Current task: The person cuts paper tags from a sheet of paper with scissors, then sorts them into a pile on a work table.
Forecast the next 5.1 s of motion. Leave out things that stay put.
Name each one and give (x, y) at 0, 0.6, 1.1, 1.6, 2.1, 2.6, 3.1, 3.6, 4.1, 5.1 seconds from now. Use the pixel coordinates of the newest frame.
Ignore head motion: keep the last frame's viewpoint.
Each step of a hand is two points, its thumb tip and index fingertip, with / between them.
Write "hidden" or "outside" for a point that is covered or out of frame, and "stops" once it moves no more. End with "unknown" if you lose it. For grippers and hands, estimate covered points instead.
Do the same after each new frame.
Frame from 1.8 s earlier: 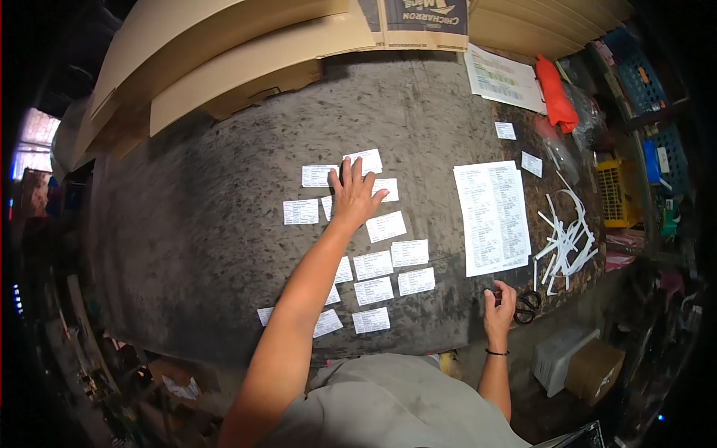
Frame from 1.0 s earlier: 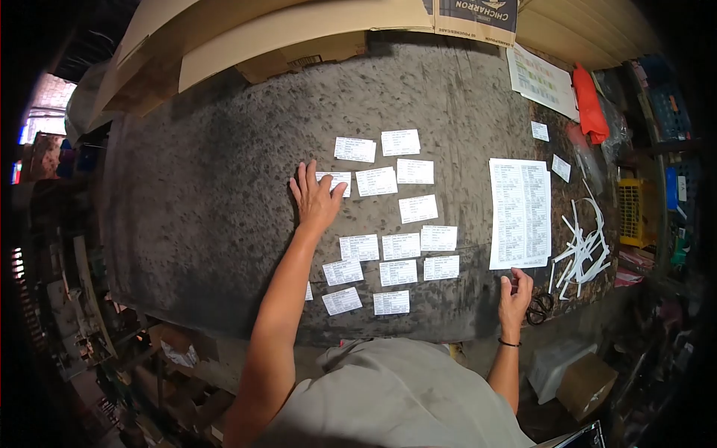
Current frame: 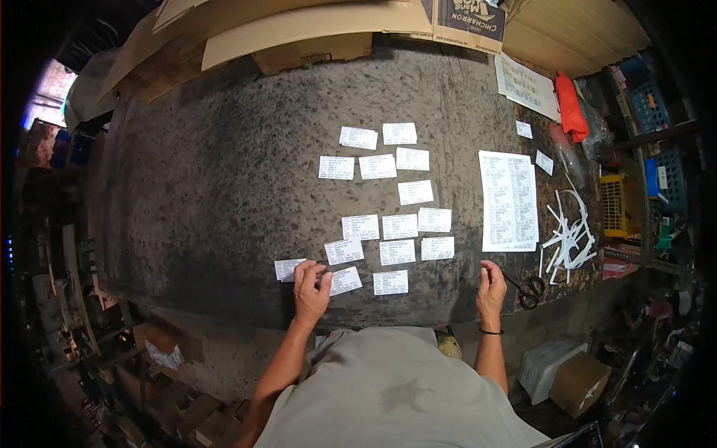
left hand: (329, 276)/(323, 268) (308, 232)/(304, 224) (301, 238)/(298, 232) (298, 245)/(294, 239) (301, 259)/(296, 253) (296, 256)/(292, 251) (297, 244)/(293, 239) (292, 245)/(288, 240) stops
right hand: (485, 270)/(484, 263) (488, 261)/(487, 254) (490, 256)/(488, 250) (493, 268)/(492, 263) (493, 282)/(493, 275) (490, 252)/(490, 245) (444, 171)/(444, 170) (422, 162)/(424, 146) stops

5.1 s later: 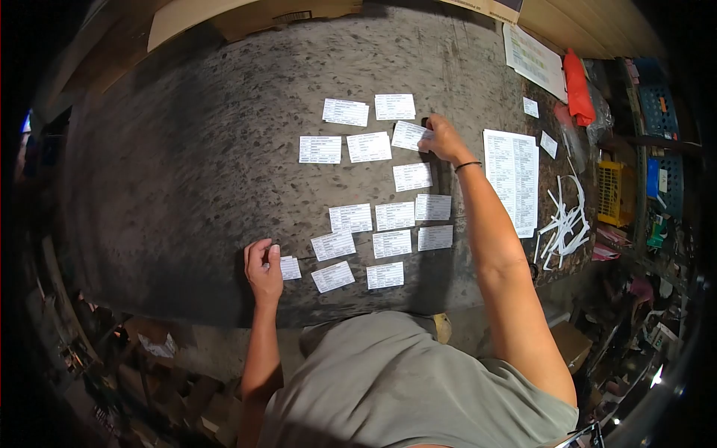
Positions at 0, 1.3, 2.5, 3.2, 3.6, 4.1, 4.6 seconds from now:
stack of white paper tags: (411, 137) (379, 265) (365, 251) (354, 254) (344, 248) (324, 241) (262, 237)
left hand: (274, 248)/(268, 242) (362, 267)/(361, 263) (341, 259)/(350, 262) (326, 254)/(343, 256) (329, 246)/(337, 248) (311, 240)/(317, 239) (250, 239)/(256, 237)
right hand: (421, 145)/(427, 126) (391, 262)/(394, 259) (382, 246)/(386, 240) (373, 248)/(380, 240) (359, 245)/(363, 234) (339, 232)/(340, 226) (334, 153)/(338, 134)

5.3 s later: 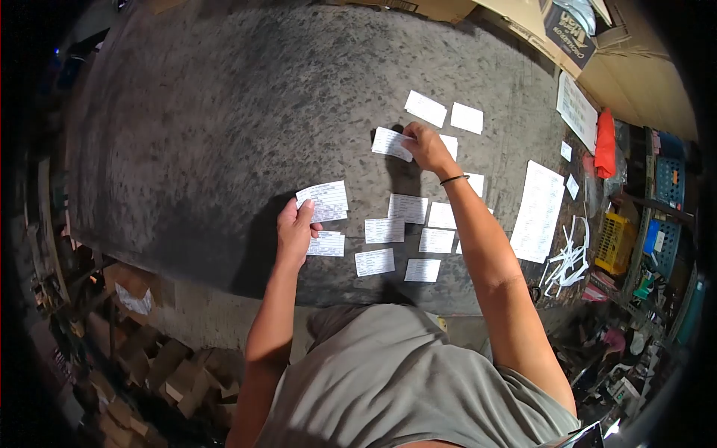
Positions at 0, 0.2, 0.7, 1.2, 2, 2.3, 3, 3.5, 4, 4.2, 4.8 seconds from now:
stack of white paper tags: (323, 202) (330, 203) (373, 240) (374, 215) (356, 201) (376, 267) (407, 227) (379, 215) (380, 211) (380, 210) (414, 225)
stack of white paper tags: (392, 143) (397, 150) (376, 248) hidden hidden hidden hidden hidden hidden hidden hidden
stack of white paper tags: (467, 118) (467, 118) (467, 118) (467, 118) (467, 118) (467, 118) (467, 118) (467, 118) (464, 119) (465, 119) (448, 170)
left hand: (310, 201)/(317, 200) (315, 204)/(324, 203) (361, 243)/(363, 230) (355, 216)/(353, 208) (347, 199)/(341, 184) (374, 258)/(378, 241) (396, 219)/(405, 216) (372, 208)/(378, 206) (373, 206)/(378, 202) (373, 203)/(378, 198) (405, 213)/(408, 208)
right hand: (404, 143)/(406, 135) (411, 148)/(413, 144) (404, 247)/(395, 239) (390, 223)/(389, 209) (381, 202)/(377, 192) (400, 263)/(393, 250) (437, 207)/(435, 195) (476, 128)/(477, 109) (472, 129)/(478, 109) (472, 131)/(478, 110) (462, 180)/(459, 167)

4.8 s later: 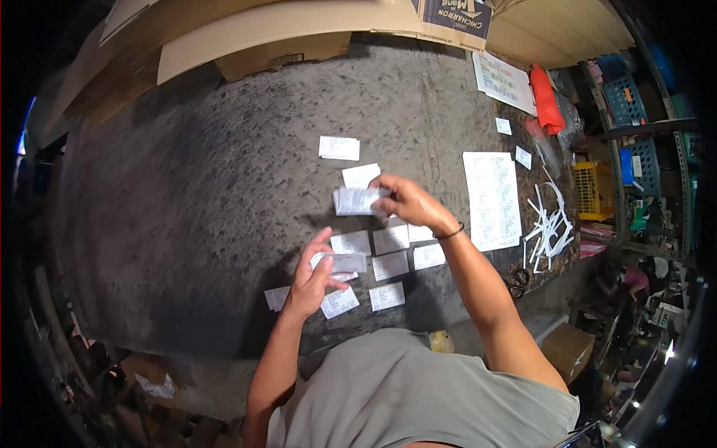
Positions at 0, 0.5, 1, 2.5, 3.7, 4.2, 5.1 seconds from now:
stack of white paper tags: (339, 263) (345, 295) (309, 249) (296, 253) (306, 254) (324, 256) (300, 216)
stack of white paper tags: (360, 176) (360, 176) (360, 176) (361, 179) (351, 182) (329, 241) hidden
left hand: (327, 255)/(330, 250) (338, 295)/(331, 277) (300, 254)/(294, 249) (287, 254)/(288, 243) (295, 253)/(298, 242) (312, 251)/(303, 232) (290, 224)/(284, 214)
right hand: (377, 206)/(371, 194) (372, 297)/(355, 285) (322, 250)/(317, 240) (373, 178)/(368, 159) (366, 189)/(359, 172) (350, 253)/(328, 240) (343, 156)/(342, 138)

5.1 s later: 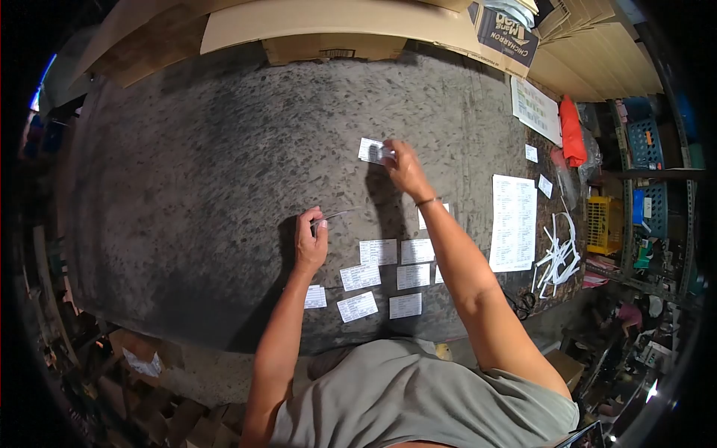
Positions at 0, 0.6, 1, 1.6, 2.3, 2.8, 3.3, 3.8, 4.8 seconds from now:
stack of white paper tags: (334, 216) (340, 212) (335, 209) (329, 213) (335, 217) (352, 300) (364, 311) (352, 295) (357, 314)
stack of white paper tags: (375, 151) (361, 167) (338, 206) hidden hidden hidden hidden hidden hidden
stack of white paper tags: (432, 216) (432, 216) (432, 216) (432, 216) (432, 216) (432, 216) (432, 216) (428, 211) (358, 310)
left hand: (323, 223)/(318, 212) (324, 222)/(321, 215) (326, 222)/(319, 213) (326, 222)/(315, 204) (326, 220)/(325, 214) (348, 296)/(347, 279) (356, 308)/(359, 297) (344, 296)/(343, 283) (353, 305)/(349, 288)
right hand: (384, 161)/(386, 144) (375, 173)/(376, 160) (356, 198)/(349, 196) (351, 207)/(346, 204) (345, 223)/(345, 202) (372, 294)/(366, 286) (448, 227)/(450, 223) (436, 217)/(449, 209) (384, 314)/(382, 308)

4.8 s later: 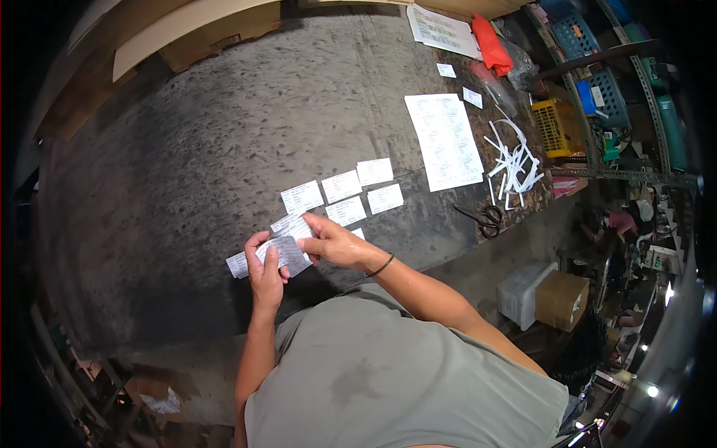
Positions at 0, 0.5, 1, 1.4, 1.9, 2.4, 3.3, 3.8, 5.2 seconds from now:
stack of white paper tags: (277, 253) (288, 263) (296, 306) (311, 303) (333, 289) (344, 278) (330, 283) (322, 286) (316, 257)
stack of white paper tags: (384, 198) (384, 198) (384, 198) (384, 198) (384, 198) (384, 198) (385, 206) (384, 219) hidden
left hand: (272, 246)/(267, 232) (274, 267)/(269, 257) (279, 305)/(285, 284) (298, 301)/(295, 283) (316, 287)/(321, 272) (331, 276)/(331, 263) unknown
right hand: (298, 244)/(297, 240) (302, 265)/(297, 236) (312, 301)/(302, 281) (327, 297)/(320, 282) (347, 280)/(340, 269) (365, 255)/(358, 243) (391, 208)/(394, 189) (391, 223)/(390, 213) (341, 237)/(334, 223)

